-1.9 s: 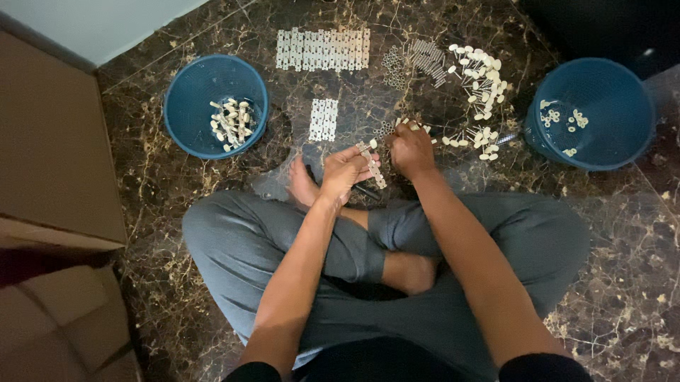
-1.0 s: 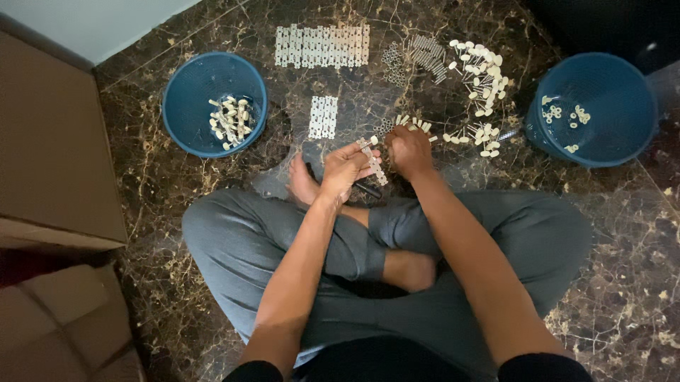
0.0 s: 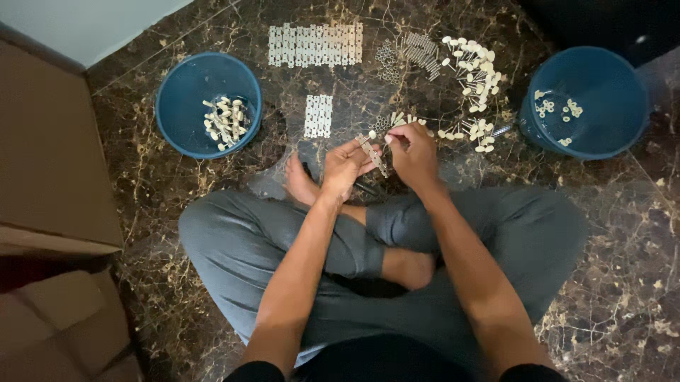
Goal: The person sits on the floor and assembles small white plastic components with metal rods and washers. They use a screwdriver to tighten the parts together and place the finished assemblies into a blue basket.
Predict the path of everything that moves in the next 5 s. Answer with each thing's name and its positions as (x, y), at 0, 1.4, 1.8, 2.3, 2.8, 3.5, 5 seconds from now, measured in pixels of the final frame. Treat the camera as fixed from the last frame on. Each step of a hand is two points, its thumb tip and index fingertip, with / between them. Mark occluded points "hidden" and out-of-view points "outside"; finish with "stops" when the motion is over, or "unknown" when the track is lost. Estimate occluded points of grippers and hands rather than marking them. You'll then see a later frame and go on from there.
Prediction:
white perforated plastic strip assembly: (372, 155) (368, 150) (368, 148) (367, 147) (366, 146) (358, 141) (382, 160)
black-handled screwdriver: (363, 187) (363, 187) (363, 187) (363, 187) (363, 187) (359, 187) (417, 137)
small white plastic screw piece: (389, 139) (370, 149) (371, 149) (371, 149) (371, 147) hidden hidden
left hand: (370, 151)/(372, 139) (368, 153)/(368, 140) (366, 152)/(367, 137) (368, 152)/(370, 139) (370, 148)/(368, 138) (351, 144)/(348, 131) (374, 158)/(376, 147)
right hand: (390, 134)/(391, 135) (367, 151)/(372, 152) (368, 147)/(371, 142) (372, 147)/(373, 147) (373, 145)/(369, 140) (362, 195)/(365, 184) (415, 141)/(417, 132)

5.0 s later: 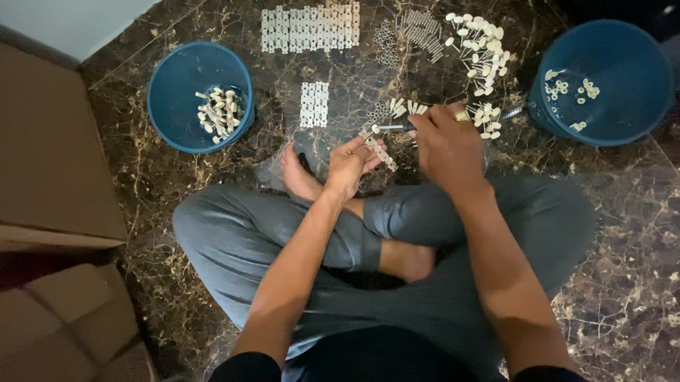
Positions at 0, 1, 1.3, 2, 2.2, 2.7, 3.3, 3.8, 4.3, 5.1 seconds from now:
black-handled screwdriver: (409, 127) (407, 134) (407, 134) (404, 142) (403, 146) stops
right hand: (409, 131)/(412, 121) (405, 144)/(395, 135) (404, 143)/(397, 137) (400, 151)/(400, 143) (403, 152)/(405, 146) (402, 146)/(408, 145) (403, 147)/(407, 138) (401, 147)/(412, 148) (399, 147)/(403, 142) (394, 159)/(401, 143)

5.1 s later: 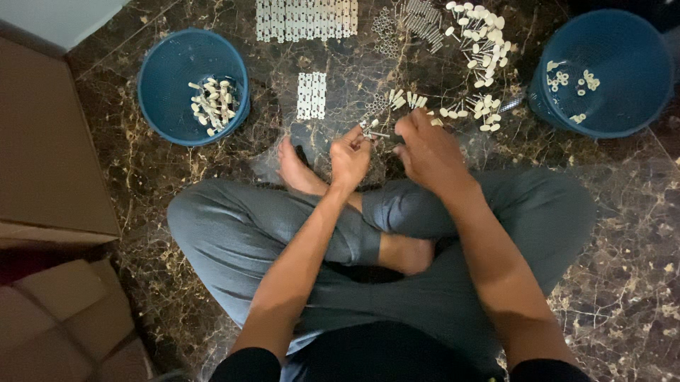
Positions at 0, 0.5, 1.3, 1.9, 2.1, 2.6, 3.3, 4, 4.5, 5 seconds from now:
white perforated plastic strip assembly: (368, 136) (367, 136) (368, 136) (362, 135) (361, 133) (359, 132) (360, 132) (363, 130) (362, 131) (346, 131)
black-handled screwdriver: (399, 138) (400, 137) (401, 137) (393, 148) (392, 148) (392, 144) (394, 144) (392, 150) (392, 149) (389, 156)
left hand: (363, 143)/(365, 127) (363, 141)/(365, 127) (364, 140)/(365, 124) (365, 138)/(362, 122) (362, 136)/(359, 121) (357, 139)/(354, 123) (361, 137)/(361, 121) (360, 137)/(364, 124) (362, 135)/(364, 120) (344, 123)/(335, 114)
right hand: (391, 150)/(399, 134) (398, 145)/(404, 134) (398, 142)/(405, 135) (389, 146)/(403, 154) (384, 151)/(396, 135) (386, 150)/(395, 141) (387, 151)/(398, 143) (390, 150)/(391, 161) (392, 143)/(391, 161) (387, 154)/(383, 137)

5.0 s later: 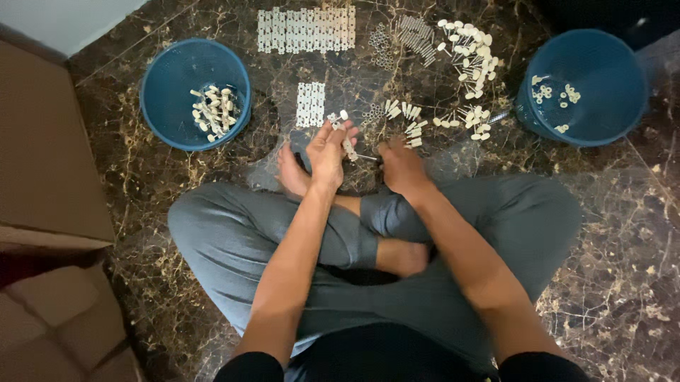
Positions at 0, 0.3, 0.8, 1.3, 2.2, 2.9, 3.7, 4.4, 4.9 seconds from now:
white perforated plastic strip assembly: (343, 137) (345, 141) (348, 143) (353, 141) (371, 142) stops
metal rod with white cap: hidden hidden hidden (438, 117) (398, 140) (384, 145) stops
left hand: (341, 129)/(332, 121) (346, 133)/(344, 123) (348, 136)/(349, 123) (346, 135)/(350, 121) (375, 147)/(372, 120) (377, 145)/(372, 130) (378, 149)/(379, 134) (377, 150)/(374, 138) (375, 152)/(379, 142)
right hand: (382, 159)/(379, 142) (381, 154)/(390, 169) (440, 121)/(443, 115) (441, 117)/(443, 126) (406, 140)/(399, 130) (384, 146)/(380, 142) (389, 145)/(385, 141) (393, 148)/(390, 147) (386, 146)/(385, 142)

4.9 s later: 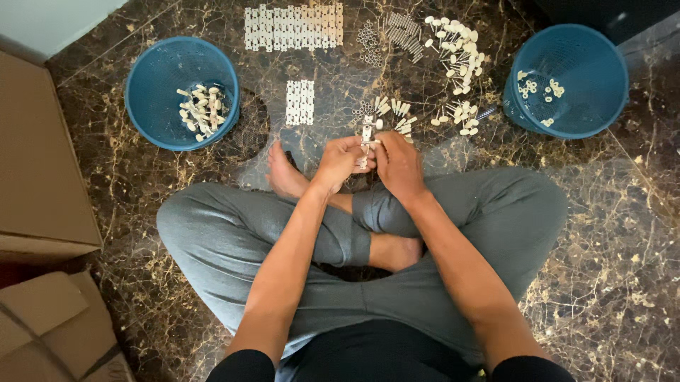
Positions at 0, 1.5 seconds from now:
left hand: (367, 149)/(371, 139) (364, 142)/(368, 153)

